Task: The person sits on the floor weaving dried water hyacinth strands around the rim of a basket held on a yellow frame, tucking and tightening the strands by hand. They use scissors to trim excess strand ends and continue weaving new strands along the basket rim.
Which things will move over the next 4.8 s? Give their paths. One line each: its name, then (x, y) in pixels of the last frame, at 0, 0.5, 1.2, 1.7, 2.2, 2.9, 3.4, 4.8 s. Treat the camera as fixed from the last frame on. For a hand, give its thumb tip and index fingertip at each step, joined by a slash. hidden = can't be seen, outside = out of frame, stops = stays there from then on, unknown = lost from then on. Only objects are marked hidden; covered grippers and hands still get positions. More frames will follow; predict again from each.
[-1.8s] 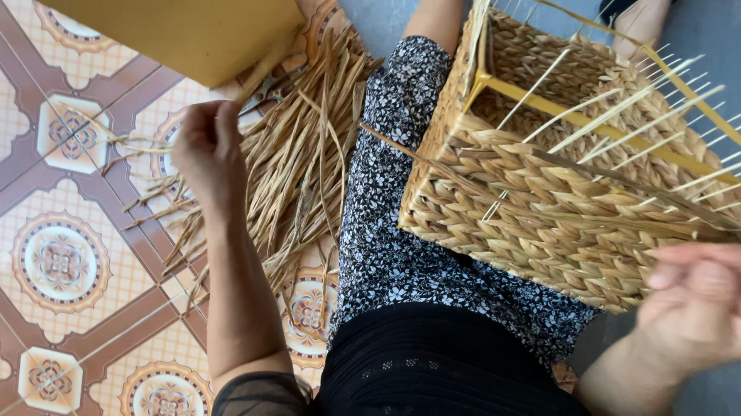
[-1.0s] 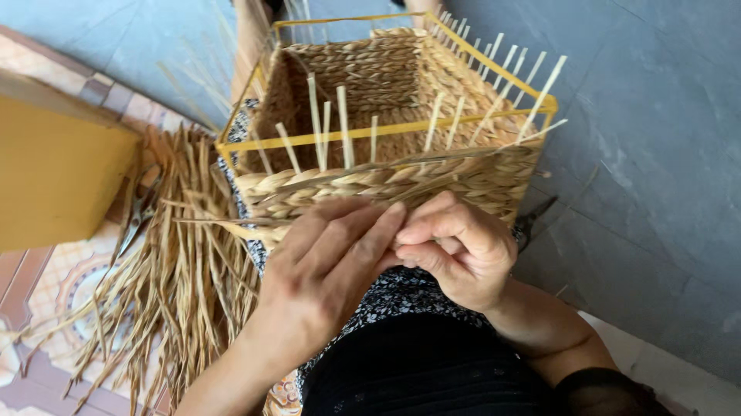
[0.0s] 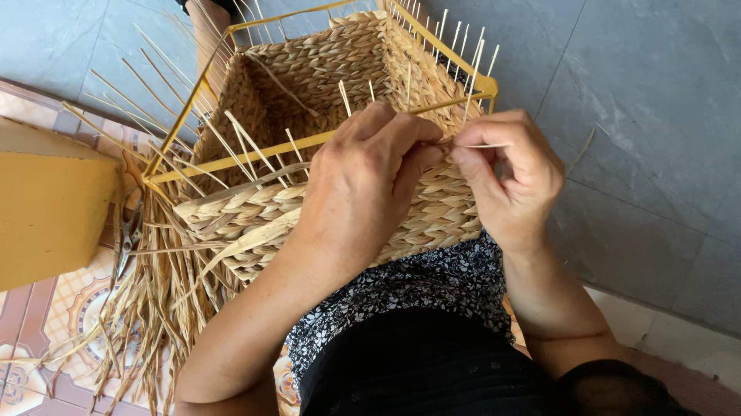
wide pale water hyacinth strand: (272, 231) (284, 234) (282, 223) (276, 204) (246, 190) (173, 157) (168, 167) (384, 224)
thin brown water hyacinth strand: (289, 173) (290, 172) (305, 177) (317, 168) (290, 157) (351, 206) (360, 196) (214, 185)
left hand: (434, 154)/(429, 141) (436, 160)/(426, 141) (409, 182)/(407, 170) (368, 186)/(357, 179) (380, 182)/(372, 144) (304, 220)/(246, 185) (386, 188)/(378, 159) (394, 160)/(383, 147)
right hand: (457, 144)/(466, 141) (460, 171)/(474, 170) (452, 127)/(460, 124) (408, 164)/(409, 145) (430, 131)/(428, 119) (429, 129)/(432, 121) (430, 127)/(436, 116) (410, 148)/(413, 138)

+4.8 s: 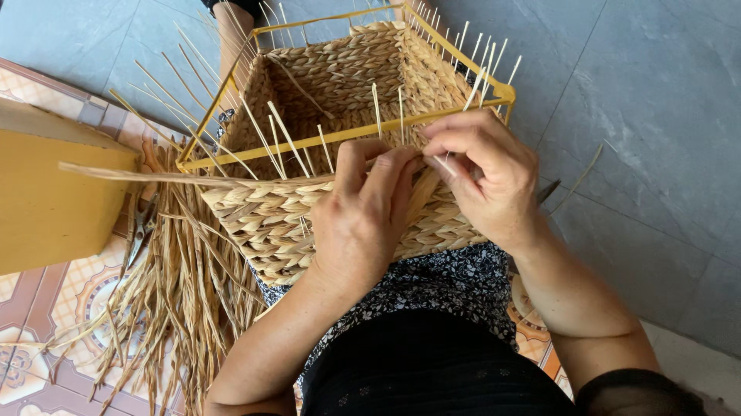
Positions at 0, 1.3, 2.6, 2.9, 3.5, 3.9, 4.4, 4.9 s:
wide pale water hyacinth strand: (399, 225) (374, 210) (320, 156) (321, 159) (317, 156) (343, 149) (341, 167) (624, 145)
thin brown water hyacinth strand: (232, 181) (271, 202) (396, 236) (395, 239) (392, 237) (390, 240) (386, 242) (383, 247)
left hand: (413, 164)/(403, 151) (404, 172)/(409, 150) (393, 162)/(385, 146) (402, 147)/(389, 146) (407, 150)/(390, 159) (397, 149)/(386, 149) (401, 154)/(381, 154) (419, 172)/(392, 164)
right hand: (428, 153)/(433, 144) (477, 114)/(471, 112) (439, 160)/(427, 138) (439, 171)/(423, 142) (409, 149)/(408, 119) (457, 125)/(464, 125) (427, 182)/(442, 163) (523, 123)/(504, 131)

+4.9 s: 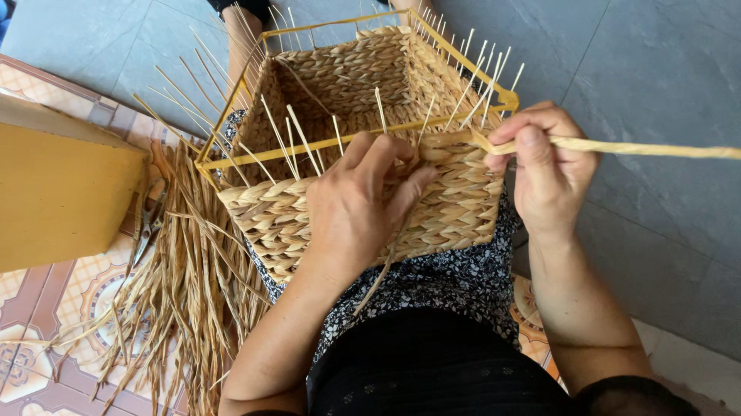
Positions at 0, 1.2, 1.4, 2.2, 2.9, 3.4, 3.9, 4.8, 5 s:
woven basket on yellow frame: (361, 148) (359, 145) (359, 145) (359, 145) (364, 150) (375, 161) (364, 146) stops
wide pale water hyacinth strand: (625, 148) (527, 133) (522, 132) (343, 153) (163, 186) (531, 102) (615, 112) (566, 210) (589, 236)
thin brown water hyacinth strand: (391, 245) (397, 239) (397, 239) (397, 239) (397, 239) (397, 239) (347, 228) (265, 209) (278, 215)
left hand: (427, 173)/(400, 165) (366, 148)/(361, 154) (399, 185)/(376, 160) (271, 179)/(290, 182) (181, 219)/(180, 200) (347, 140)/(342, 127) (414, 175)/(395, 176) (380, 148)/(373, 142) (384, 153)/(382, 146)
right hand: (527, 126)/(509, 134) (618, 149)/(596, 120) (652, 155)/(620, 116) (735, 159)/(716, 126) (438, 181)/(433, 166) (488, 118)/(479, 116) (525, 127)/(512, 132) (504, 238)/(490, 231) (560, 66)/(549, 54)

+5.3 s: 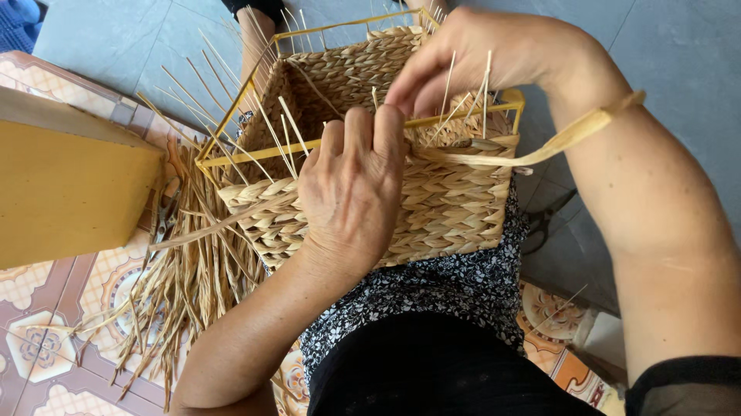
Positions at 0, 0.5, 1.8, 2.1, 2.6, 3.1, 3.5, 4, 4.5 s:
wide pale water hyacinth strand: (562, 141) (567, 136) (568, 132) (576, 145) (574, 145) (574, 145) (569, 137) (591, 125) (606, 169)
thin brown water hyacinth strand: (272, 202) (254, 171) (282, 135) (313, 181) (413, 118) (436, 58) (476, 51) (498, 34) (511, 55)
left hand: (391, 134)/(380, 134) (404, 140)/(400, 98) (428, 163)/(425, 144) (428, 172)/(427, 152) (432, 183)/(425, 175) (442, 216)/(458, 199) (435, 154)/(425, 151) (442, 158)/(433, 160) (431, 164)/(434, 163)
right hand: (421, 101)/(400, 99) (404, 144)/(392, 149) (424, 140)/(419, 148) (428, 126)/(413, 135) (430, 110)/(409, 116) (446, 58)/(431, 55) (469, 6)/(459, 29) (492, 57)/(478, 74) (510, 42)/(527, 5)

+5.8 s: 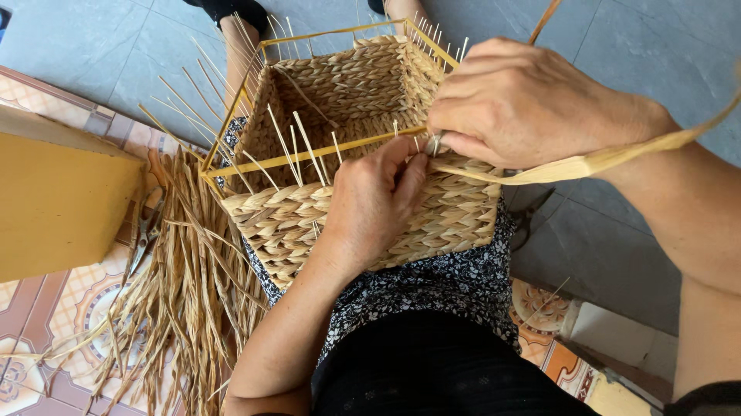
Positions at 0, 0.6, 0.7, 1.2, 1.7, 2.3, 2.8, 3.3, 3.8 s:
wide pale water hyacinth strand: (591, 164) (553, 107) (550, 110) (572, 207) (633, 337) (574, 207) (600, 177) (541, 117) (511, 167)
thin brown water hyacinth strand: (509, 75) (480, 97) (477, 98) (504, 130) (578, 157) (549, 189) stops
left hand: (420, 160)/(425, 157) (421, 164)/(417, 166) (422, 166)/(418, 166) (429, 170)/(418, 176) (425, 164)/(432, 162) (418, 171)/(422, 161) (424, 177)/(438, 147) (421, 151)/(420, 151) (446, 164)/(449, 160)
right hand: (443, 148)/(443, 132) (438, 147)/(450, 143) (424, 153)/(429, 147) (435, 177)/(475, 145) (495, 206)/(495, 180) (492, 207)/(505, 173) (509, 165)/(505, 158) (467, 143)/(459, 143) (514, 169)/(523, 148)

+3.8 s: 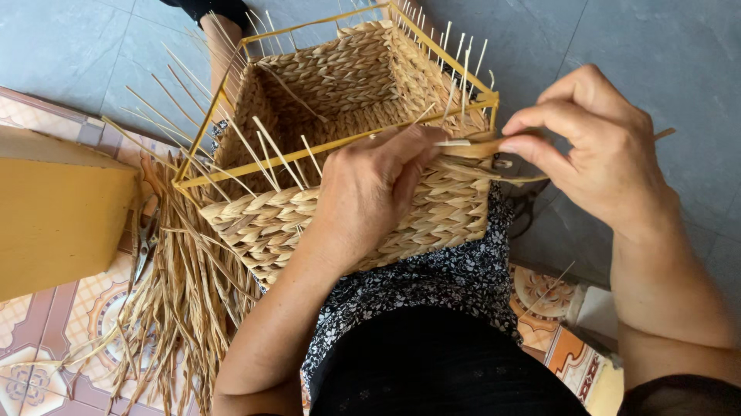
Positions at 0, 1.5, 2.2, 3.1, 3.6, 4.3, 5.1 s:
woven basket on yellow frame: (343, 144) (344, 152) (344, 149) (336, 145) (288, 152) (339, 146) (333, 144)
wide pale water hyacinth strand: (498, 146) (479, 131) stops
dark metal scissors: (524, 202) (528, 205) (638, 188) (501, 183) (512, 206) (474, 182) (470, 188)
left hand: (428, 148)/(431, 143) (398, 126)/(388, 127) (389, 118)/(385, 118) (396, 124)/(389, 123) (269, 164)/(232, 130) (371, 233)/(370, 205) (317, 174)/(343, 150)
right hand: (507, 147)/(515, 124) (521, 204)/(527, 199) (639, 160)/(643, 163) (521, 212)/(513, 156) (529, 258)/(522, 180) (502, 232)/(484, 157) (500, 241)/(475, 165)

